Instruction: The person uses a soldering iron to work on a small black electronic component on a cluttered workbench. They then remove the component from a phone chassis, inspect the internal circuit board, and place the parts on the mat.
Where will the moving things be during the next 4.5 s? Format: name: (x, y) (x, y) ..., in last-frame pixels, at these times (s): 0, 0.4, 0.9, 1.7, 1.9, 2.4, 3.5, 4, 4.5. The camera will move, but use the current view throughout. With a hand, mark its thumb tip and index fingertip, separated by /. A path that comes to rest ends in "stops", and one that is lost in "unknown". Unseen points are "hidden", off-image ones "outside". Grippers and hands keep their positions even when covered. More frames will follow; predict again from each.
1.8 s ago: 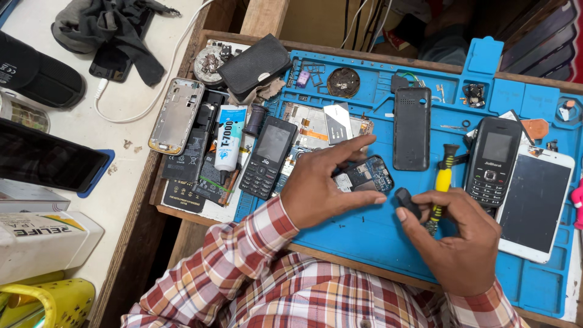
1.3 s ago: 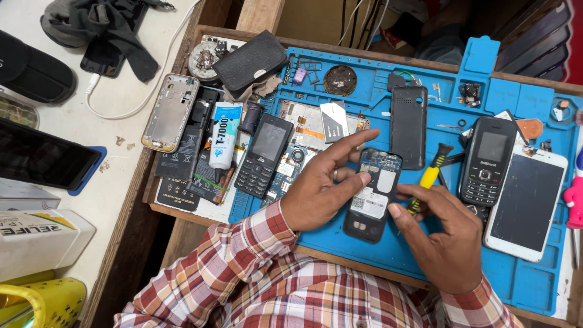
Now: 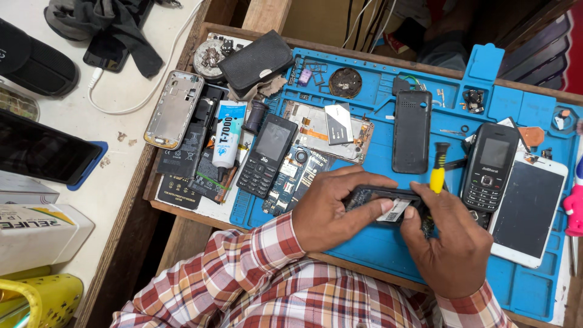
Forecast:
blue circuit board with screen: (386, 206) (381, 203) (372, 195) (369, 189) (368, 182) (342, 134) (330, 126) (335, 128) (335, 128)
black phone front housing with keypad: (386, 196) (381, 194) (372, 193) (369, 189) (368, 182) (342, 135) (330, 127) (335, 130) (335, 130)
black plastic inner phone frame: (405, 207) (404, 205) (390, 203) (389, 216) (414, 205) (363, 208) (375, 190) (384, 179) (384, 179)
yellow and black screwdriver: (436, 182) (435, 183) (427, 183) (449, 195) (474, 183) (428, 187) (427, 183) (392, 208) (364, 212)
left hand: (388, 207)/(394, 187) (382, 202)/(386, 182) (372, 187)/(378, 175) (357, 174)/(374, 166) (352, 167)/(368, 159) (328, 144)/(332, 107) (319, 132)/(322, 99) (327, 140)/(329, 101) (328, 140)/(329, 100)
right hand: (407, 205)/(418, 181) (406, 207)/(415, 180) (379, 222)/(407, 182) (390, 224)/(420, 189) (411, 220)/(447, 180) (383, 234)/(409, 185) (392, 212)/(410, 183) (389, 232)/(384, 219) (365, 235)/(359, 221)

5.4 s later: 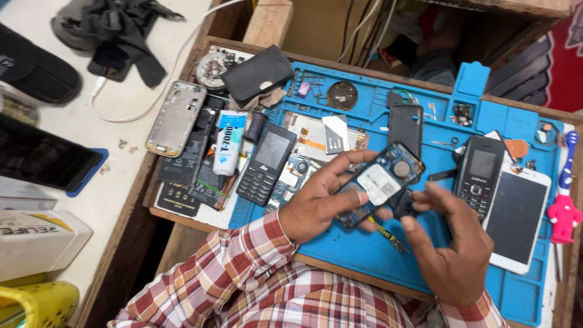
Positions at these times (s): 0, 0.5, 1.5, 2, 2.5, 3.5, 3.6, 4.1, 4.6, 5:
blue circuit board with screen: (378, 184) (397, 224) (395, 219) (399, 213) (394, 216) (398, 225) (398, 225) (395, 222) (398, 228) (400, 210)
black phone front housing with keypad: (378, 185) (396, 223) (393, 211) (395, 208) (392, 209) (397, 216) (397, 216) (395, 221) (397, 226) (399, 208)
left hand: (365, 194)/(378, 155) (379, 201)/(409, 202) (382, 209)/(410, 192) (383, 210)/(406, 188) (374, 202)/(405, 191) (378, 210)/(408, 200) (379, 212)/(408, 201) (378, 206)/(410, 200) (381, 211)/(409, 206) (378, 209)/(406, 187)
right hand: (409, 218)/(429, 192) (434, 210)/(438, 186) (420, 217)/(441, 201) (426, 214)/(442, 210) (415, 231)/(430, 228) (424, 229)/(440, 232) (426, 228)/(442, 230) (426, 224)/(458, 199) (435, 221)/(442, 197) (441, 215)/(444, 183)

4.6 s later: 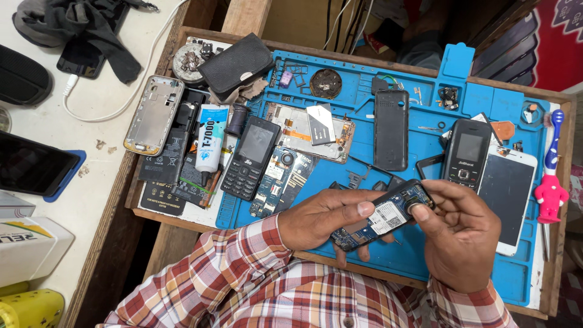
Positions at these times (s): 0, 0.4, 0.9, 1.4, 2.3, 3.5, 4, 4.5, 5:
blue circuit board with screen: (384, 217) (386, 199) (390, 203) (390, 201) hidden (415, 188) (368, 214) (337, 208) (338, 208)
black phone front housing with keypad: (383, 215) (384, 197) (386, 205) (385, 202) (407, 186) (415, 188) (368, 214) (335, 208) (335, 209)
left hand: (366, 202)/(395, 194) (363, 201)/(390, 176) (378, 236)/(383, 177) (382, 237)/(380, 171) (372, 207)/(376, 188) (370, 202)/(380, 189) (350, 170)/(390, 167) (319, 158)/(360, 143) (323, 161)/(360, 145)
right hand: (420, 208)/(427, 183) (426, 202)/(428, 169) (400, 208)/(402, 165) (436, 194)/(409, 164) (460, 192)/(436, 154) (449, 192)/(421, 177) (388, 211)/(376, 200) (348, 240)/(359, 230) (334, 252)/(336, 240)

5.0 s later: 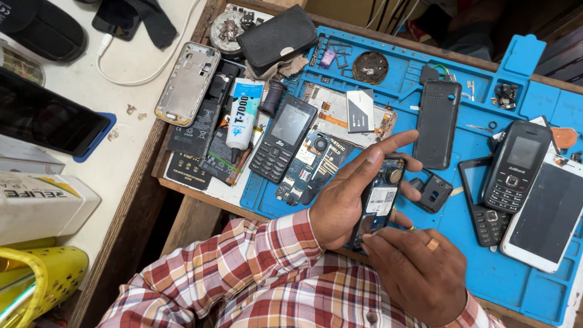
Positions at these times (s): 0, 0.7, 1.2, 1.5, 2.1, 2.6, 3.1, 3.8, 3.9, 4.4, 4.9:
blue circuit board with screen: (379, 202) (375, 210) (408, 194) (409, 198) (483, 191) (484, 192) (435, 191) (426, 208) (429, 212) (439, 229) (410, 229)
black phone front housing with keypad: (377, 202) (367, 195) (361, 185) (363, 186) (337, 146) (340, 139) (340, 128) stops
left hand: (372, 150)/(411, 137) (361, 137)/(403, 128) (391, 172)/(391, 127) (396, 185)/(401, 139) (352, 110)/(355, 77) (353, 106)/(356, 69) (403, 199)/(413, 157) (426, 197)/(441, 181) (429, 204)/(442, 188) (441, 225)/(448, 205) (415, 209)/(412, 207)
right hand: (367, 246)/(371, 235) (374, 265)/(383, 255) (461, 225)/(435, 201) (443, 216)/(423, 183) (497, 211)/(487, 180) (513, 213)/(487, 177) (431, 220)/(461, 186) (452, 214)/(451, 180) (460, 211)/(448, 183) (455, 220)/(451, 200) (419, 226)/(424, 205)

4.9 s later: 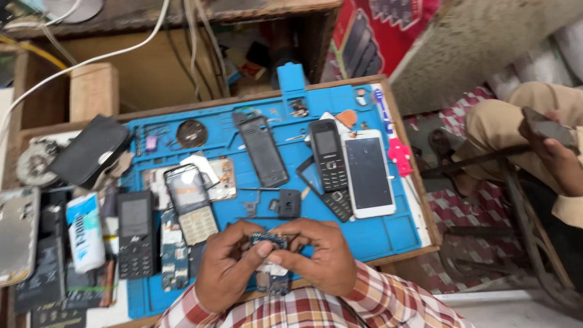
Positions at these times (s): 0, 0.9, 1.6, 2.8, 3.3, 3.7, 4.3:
blue circuit board with screen: (271, 262) (197, 235) (127, 261) (182, 270) (229, 259) (252, 247) (259, 240)
yellow and black screwdriver: (263, 244) (263, 244) (240, 243) (264, 218) (245, 229) stops
left hand: (265, 244)/(267, 242) (169, 216)/(185, 209) (92, 247)/(109, 240) (165, 245)/(172, 234) (214, 236)/(223, 222) (214, 233)/(233, 207) (221, 236)/(231, 201)
right hand: (274, 256)/(274, 235) (319, 220)/(317, 197) (245, 287)/(231, 273) (283, 226)/(295, 218) (268, 253)/(267, 239) (279, 249)/(273, 229) (284, 244)/(276, 223)

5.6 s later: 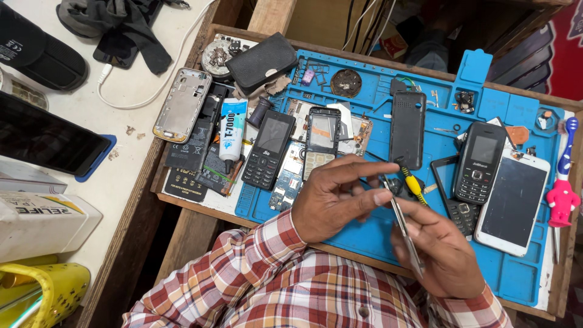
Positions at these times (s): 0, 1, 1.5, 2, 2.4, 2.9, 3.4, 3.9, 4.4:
blue circuit board with screen: (402, 226) (407, 227) (390, 214) (395, 201) (389, 182) (384, 176) stops
left hand: (382, 198)/(393, 171) (376, 185)/(379, 190) (383, 187)/(398, 165) (382, 202)/(391, 150) (378, 187)/(376, 131) (374, 181)/(365, 125) (373, 182)/(368, 126) (373, 185)/(366, 126) (368, 185)/(363, 127)
right hand: (414, 224)/(387, 201) (435, 213)/(385, 209) (397, 232)/(427, 176) (410, 219)/(420, 179) (408, 222)/(412, 182) (400, 227)/(412, 185) (396, 231)/(405, 195) (388, 234)/(400, 200) (379, 236)/(416, 201)

